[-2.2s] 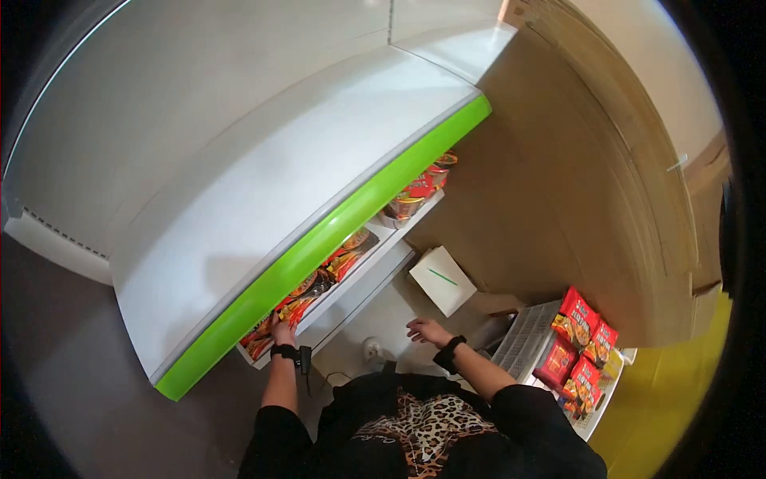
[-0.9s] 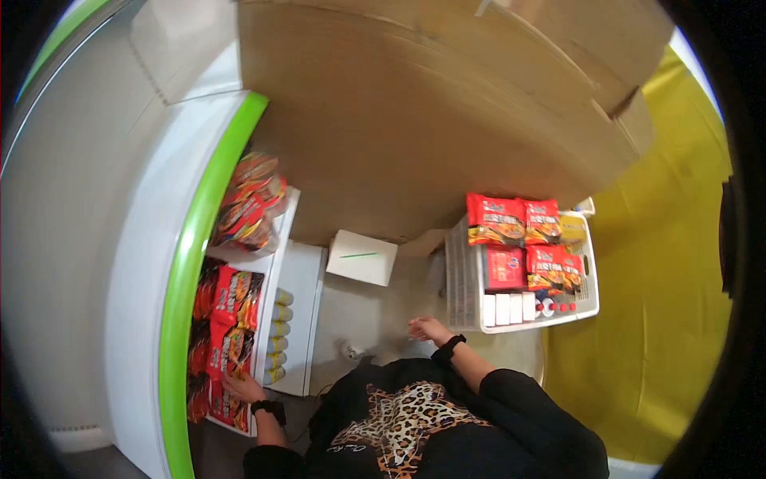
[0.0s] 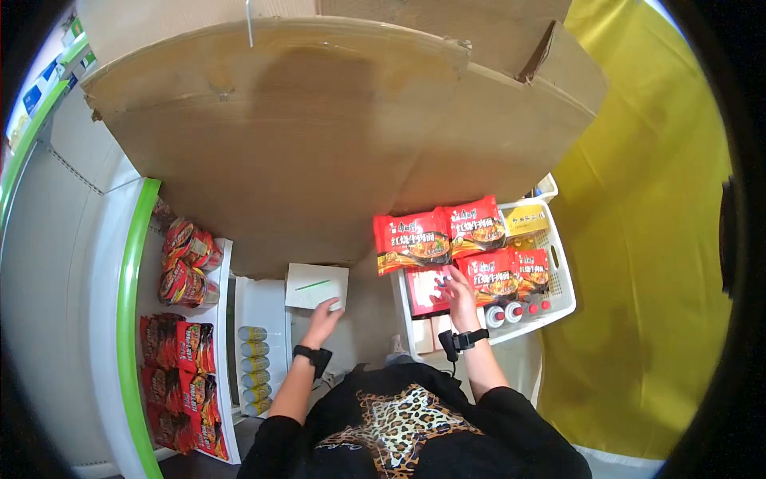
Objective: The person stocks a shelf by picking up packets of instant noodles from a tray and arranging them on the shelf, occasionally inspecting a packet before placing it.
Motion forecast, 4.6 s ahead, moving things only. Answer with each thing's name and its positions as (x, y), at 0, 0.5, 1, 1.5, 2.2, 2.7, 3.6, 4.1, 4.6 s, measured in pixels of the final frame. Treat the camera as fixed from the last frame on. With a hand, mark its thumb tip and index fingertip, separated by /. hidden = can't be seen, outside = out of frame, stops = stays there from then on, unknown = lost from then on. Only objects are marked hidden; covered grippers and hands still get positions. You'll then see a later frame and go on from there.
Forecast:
red instant noodle packet: (412, 241) (409, 243) (414, 270) (370, 307) (214, 394) (222, 446) (209, 434) (206, 440) (206, 440)
left hand: (339, 313)/(333, 298) (377, 277)/(372, 269) (373, 284)/(375, 284) (343, 325)/(349, 320) (205, 419)/(206, 411) (213, 464)/(214, 460) (206, 441)/(196, 445) (215, 418)/(200, 419) (213, 414)/(191, 412)
right hand: (452, 282)/(449, 269) (460, 274)/(453, 264) (444, 291)/(439, 281) (403, 323)/(387, 308) (240, 393)/(234, 389) (237, 396)/(237, 395) (254, 393)/(254, 390) (263, 391)/(262, 386) (274, 383)/(274, 379)

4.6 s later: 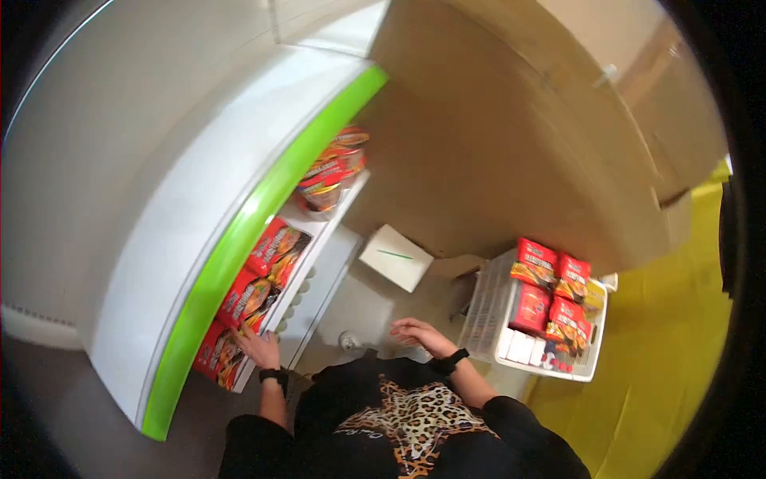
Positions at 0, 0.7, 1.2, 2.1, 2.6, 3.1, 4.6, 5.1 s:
red instant noodle packet: (582, 333) (582, 333) (582, 333) (584, 330) (611, 326) (558, 302) (274, 286) (250, 319)
left hand: (267, 333)/(241, 320) (377, 309)/(367, 287) (483, 308)/(485, 290) (515, 334)/(512, 325) (545, 338)/(542, 328) (543, 320)/(537, 308) (270, 279)/(268, 275) (271, 272)/(272, 267)
right hand: (405, 329)/(396, 325) (503, 325)/(495, 319) (577, 354)/(573, 350) (581, 337)/(574, 338) (605, 343)/(600, 336) (557, 325)/(553, 311) (294, 266)/(299, 255) (379, 297)/(373, 297)

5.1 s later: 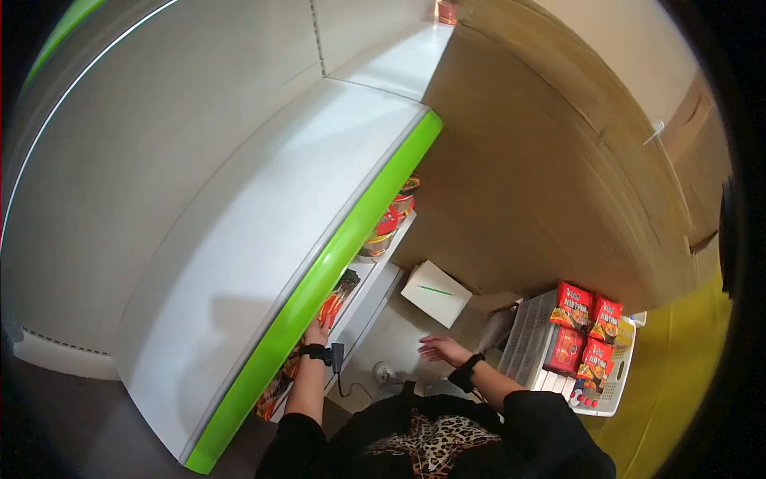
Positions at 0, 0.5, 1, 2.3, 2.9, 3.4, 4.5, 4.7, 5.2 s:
red instant noodle packet: (294, 357) (290, 339) stops
red instant noodle packet: (605, 373) (605, 373) (605, 373) (605, 373) (609, 372) (603, 371) (553, 456) outside outside
left hand: (318, 313)/(319, 308) (325, 328)/(326, 332) (421, 363)/(417, 364) (609, 391)/(606, 387) (607, 396)/(603, 389) (606, 395)/(596, 391) (521, 466)/(510, 456) outside outside
right hand: (427, 344)/(420, 343) (481, 365)/(475, 363) (541, 397)/(534, 391) (614, 397)/(610, 394) (610, 378)/(607, 375) (603, 380)/(601, 378) (568, 430)/(552, 423) (540, 449)/(522, 446) (475, 437)/(459, 439)

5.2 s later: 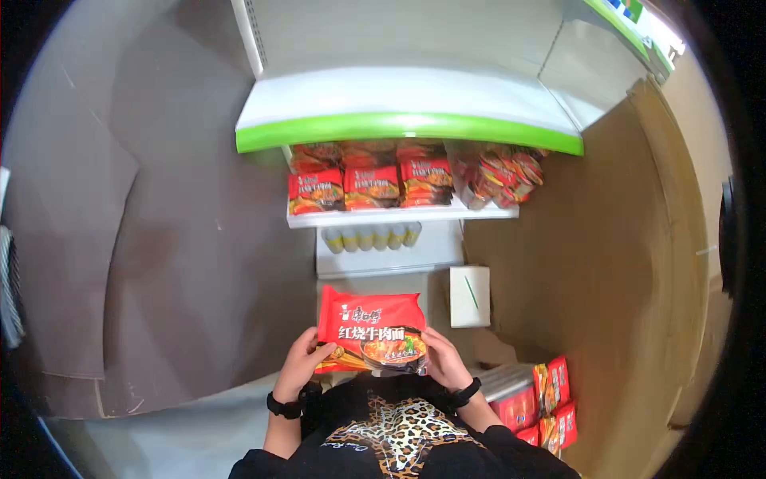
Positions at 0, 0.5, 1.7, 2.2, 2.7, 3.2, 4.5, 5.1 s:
red instant noodle packet: (372, 332) (383, 249) (370, 193) (353, 200) (380, 187) stops
red instant noodle packet: (552, 383) (552, 383) (552, 383) (552, 383) (552, 383) (552, 383) (548, 386) (511, 352)
left hand: (334, 346)/(334, 336) (337, 268)/(342, 264) (343, 198)/(345, 197) (336, 194)/(339, 195) (338, 190)/(340, 194) (349, 216)/(347, 220) (538, 374)/(539, 369) (499, 345)/(505, 336)
right hand: (427, 337)/(413, 328) (431, 248)/(417, 250) (397, 195)/(394, 192) (396, 190)/(401, 188) (427, 227)/(420, 225) (490, 320)/(488, 313) (531, 428)/(530, 416) (519, 383)/(512, 375)

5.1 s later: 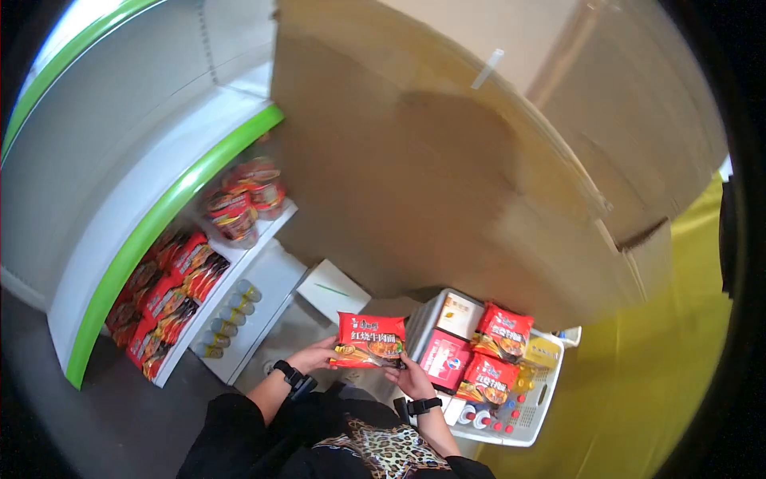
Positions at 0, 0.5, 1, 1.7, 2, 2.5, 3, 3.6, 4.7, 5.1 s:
red instant noodle packet: (370, 340) (253, 326) (153, 337) (148, 355) (153, 354) (143, 349) stops
red instant noodle packet: (487, 380) (487, 380) (487, 380) (487, 380) (487, 380) (487, 380) (487, 380) (487, 380) (405, 362) (305, 326)
left hand: (342, 355)/(348, 337) (234, 356)/(236, 335) (153, 365)/(153, 354) (143, 368)/(143, 366) (146, 361)/(150, 360) (154, 349)/(158, 352) (222, 321)/(227, 324) (388, 361)/(388, 360) (379, 349)/(375, 350) (272, 329)/(279, 327)
right hand: (405, 355)/(393, 353) (295, 321)/(286, 325) (170, 326)/(169, 329) (153, 344)/(153, 337) (154, 347)/(153, 346) (251, 325)/(247, 324) (396, 362)/(390, 355) (506, 408)/(510, 404) (425, 385)/(424, 373) (333, 343)/(329, 332)

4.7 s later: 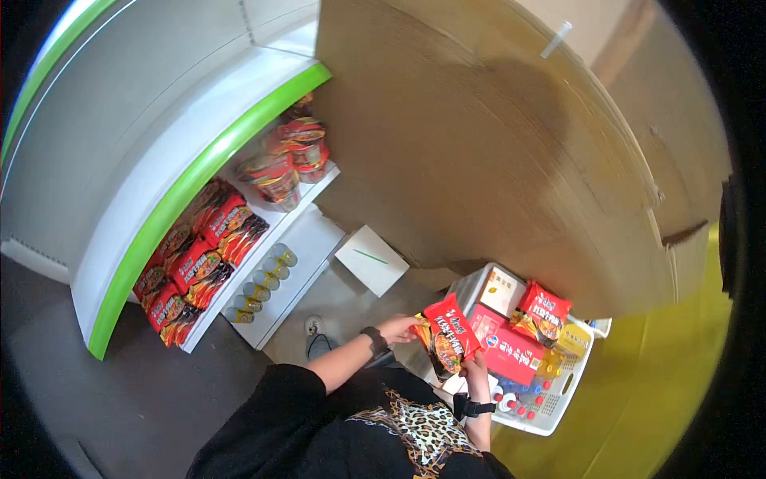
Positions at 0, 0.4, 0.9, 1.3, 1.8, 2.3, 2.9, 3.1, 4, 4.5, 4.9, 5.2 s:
red instant noodle packet: (446, 336) (348, 294) (236, 257) (218, 259) (222, 235) (235, 235) (224, 221) stops
red instant noodle packet: (541, 313) (541, 313) (541, 313) (541, 313) (541, 313) (541, 313) (541, 313) (541, 313) (537, 314) (492, 325) (399, 314) (319, 293)
left hand: (423, 321)/(418, 322) (314, 296)/(321, 295) (212, 273)/(217, 271) (200, 279)/(205, 278) (212, 248)/(217, 249) (216, 251)/(222, 251) (263, 259)/(266, 260) (303, 263)/(305, 264) (424, 317)/(423, 319) (414, 316)/(414, 321) (375, 319)/(384, 321) (295, 301)/(305, 298)
right hand: (464, 362)/(464, 349) (378, 314)/(374, 302) (260, 263)/(259, 260) (239, 264)/(239, 261) (219, 223)/(221, 210) (282, 262)/(280, 262) (391, 304)/(384, 300) (434, 315)/(427, 308) (540, 345)/(541, 345) (497, 352)/(498, 347) (426, 339)/(421, 330) (354, 317)/(347, 311)

